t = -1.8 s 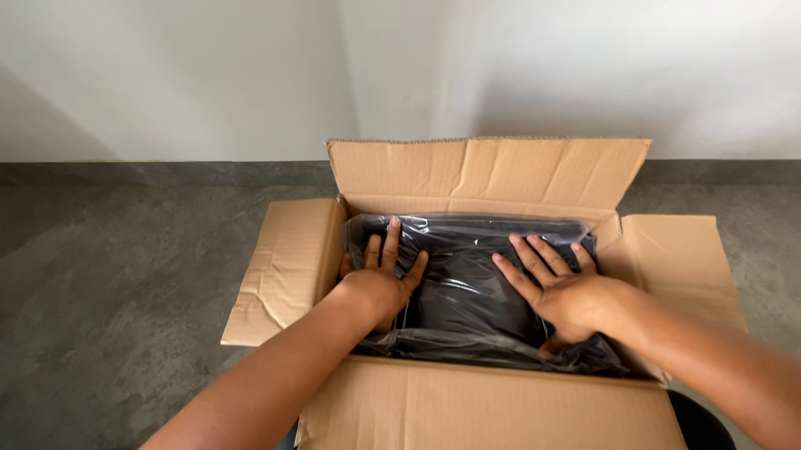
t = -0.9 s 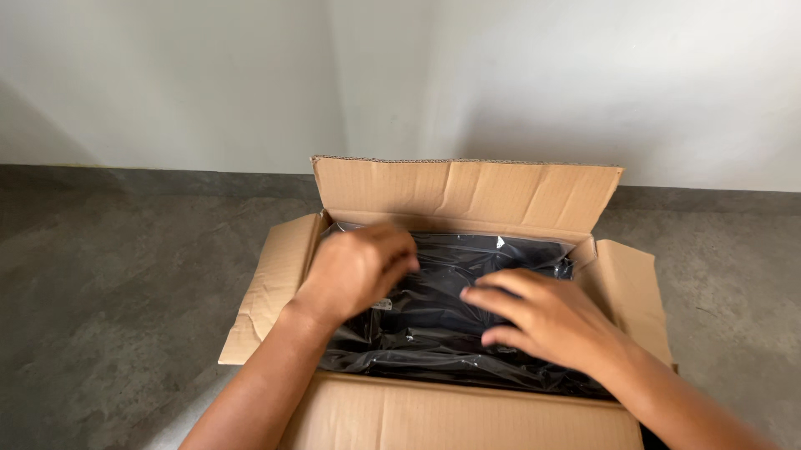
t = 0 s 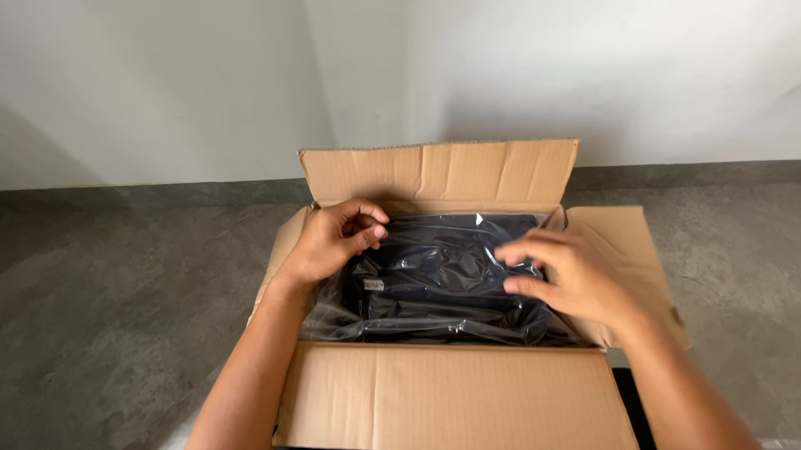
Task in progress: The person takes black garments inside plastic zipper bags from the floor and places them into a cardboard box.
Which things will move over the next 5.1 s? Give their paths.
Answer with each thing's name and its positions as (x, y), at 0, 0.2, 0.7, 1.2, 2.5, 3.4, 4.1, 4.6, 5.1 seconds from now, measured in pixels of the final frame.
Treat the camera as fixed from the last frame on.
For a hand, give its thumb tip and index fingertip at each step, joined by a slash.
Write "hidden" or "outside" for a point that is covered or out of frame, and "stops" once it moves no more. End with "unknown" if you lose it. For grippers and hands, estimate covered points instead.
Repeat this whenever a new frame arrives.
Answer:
black garment in clear zipper bag: (441, 278) (431, 275) (422, 268) (364, 259) (373, 236) stops
left hand: (381, 234)/(385, 221) (399, 256)/(403, 245) (387, 350)/(390, 294) (425, 307)/(416, 285) outside/(763, 438) outside outside outside outside
right hand: (506, 287)/(497, 264) (533, 340)/(523, 318) (540, 340)/(523, 334) (643, 359)/(625, 345) outside outside outside outside outside

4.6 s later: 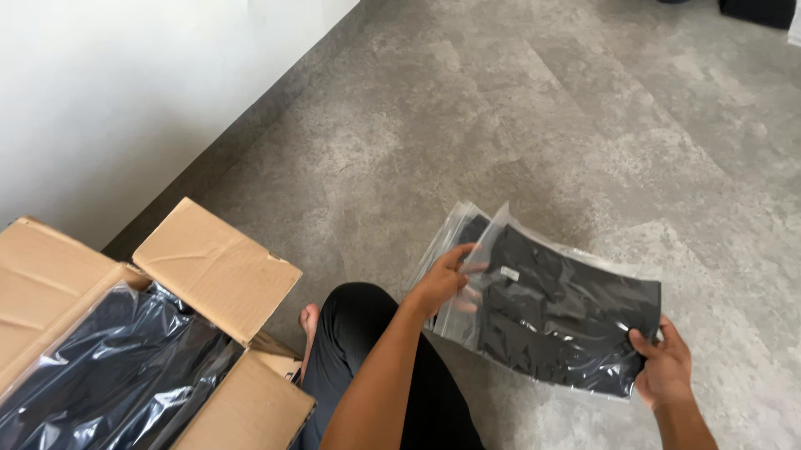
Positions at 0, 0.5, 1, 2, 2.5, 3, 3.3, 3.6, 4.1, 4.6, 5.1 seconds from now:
black garment in labeled zipper bag: (561, 312) (551, 252) (274, 258) (141, 365) (149, 363) (164, 357) (177, 353) (192, 359) (183, 347) stops
left hand: (465, 277)/(476, 244) (436, 210)/(457, 178) outside outside outside outside outside outside outside outside outside
right hand: (631, 330)/(641, 308) (623, 268)/(636, 245) (353, 227)/(340, 183) (113, 355)/(73, 351) (79, 399)/(24, 380) (161, 436)/(50, 402) (185, 406)/(80, 383) (188, 398)/(98, 373) (119, 443)/(48, 426) outside (143, 444)/(126, 424)

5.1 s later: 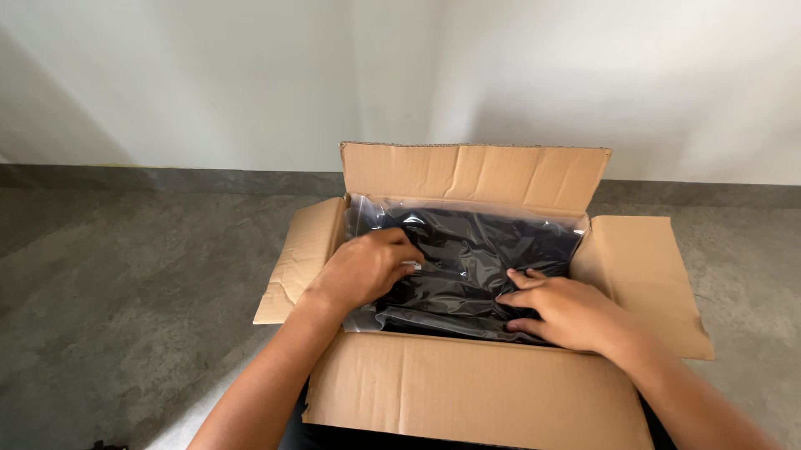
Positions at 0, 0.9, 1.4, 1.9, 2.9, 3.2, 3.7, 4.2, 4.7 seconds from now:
black garment in labeled zipper bag: (463, 273) (456, 266) (433, 267) (381, 239) stops
left hand: (412, 268)/(417, 264) (413, 280)/(437, 278) (441, 273)/(444, 279) (764, 394)/(776, 383) outside outside outside outside outside
right hand: (511, 327)/(500, 302) (760, 383)/(745, 371) unknown

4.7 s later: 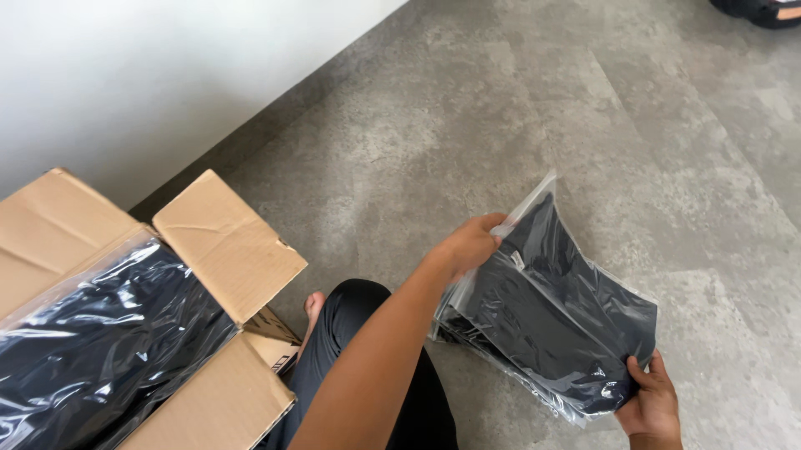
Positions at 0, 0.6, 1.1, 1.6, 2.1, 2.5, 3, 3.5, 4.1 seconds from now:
navy garment in clear zipper bag: (553, 319) (397, 300) (145, 288) outside outside outside outside (19, 412) (2, 421)
left hand: (497, 241)/(506, 218) (321, 227)/(354, 176) outside outside outside outside outside outside outside
right hand: (630, 359)/(634, 336) (546, 283)/(546, 251) (332, 206)/(316, 167) (73, 280)/(42, 239) (115, 296)/(49, 215) (76, 329)/(11, 317) (158, 372)/(56, 340) (169, 373)/(85, 341) (137, 381)/(61, 369)

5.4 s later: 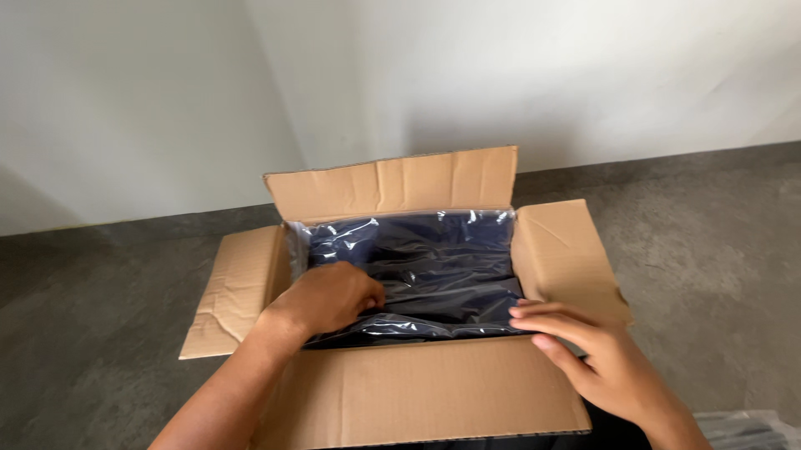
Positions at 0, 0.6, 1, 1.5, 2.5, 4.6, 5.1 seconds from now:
navy garment in clear zipper bag: (411, 275) (385, 262) stops
charcoal black garment in zipper bag: (741, 434) (741, 434) (741, 434) outside outside outside outside
left hand: (367, 299)/(378, 307) (474, 298)/(482, 284) outside outside/(709, 442) outside outside outside
right hand: (538, 340)/(511, 324) outside outside outside outside outside unknown

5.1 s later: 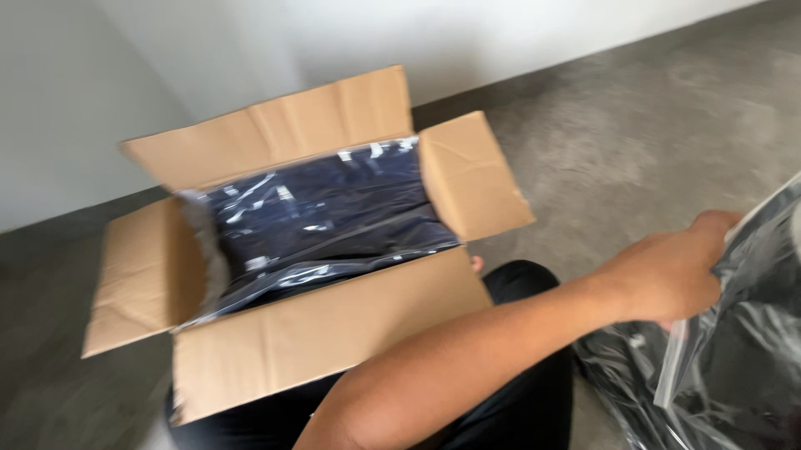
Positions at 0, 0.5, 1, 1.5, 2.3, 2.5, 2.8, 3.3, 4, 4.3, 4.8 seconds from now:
charcoal black garment in zipper bag: (751, 337) (546, 203) (316, 207) (324, 216) (309, 216) (312, 214) (315, 218) (322, 229) (298, 220) (304, 222) (319, 218)
left hand: (694, 282)/(741, 222) (379, 219)/(397, 140) (165, 267)/(119, 187) (185, 272)/(197, 222) (253, 267)/(252, 231) (261, 287)/(258, 227) (267, 293)/(267, 226) (272, 295)/(274, 231) (235, 231)/(221, 186) (263, 249)/(256, 192) (298, 228)/(298, 188)

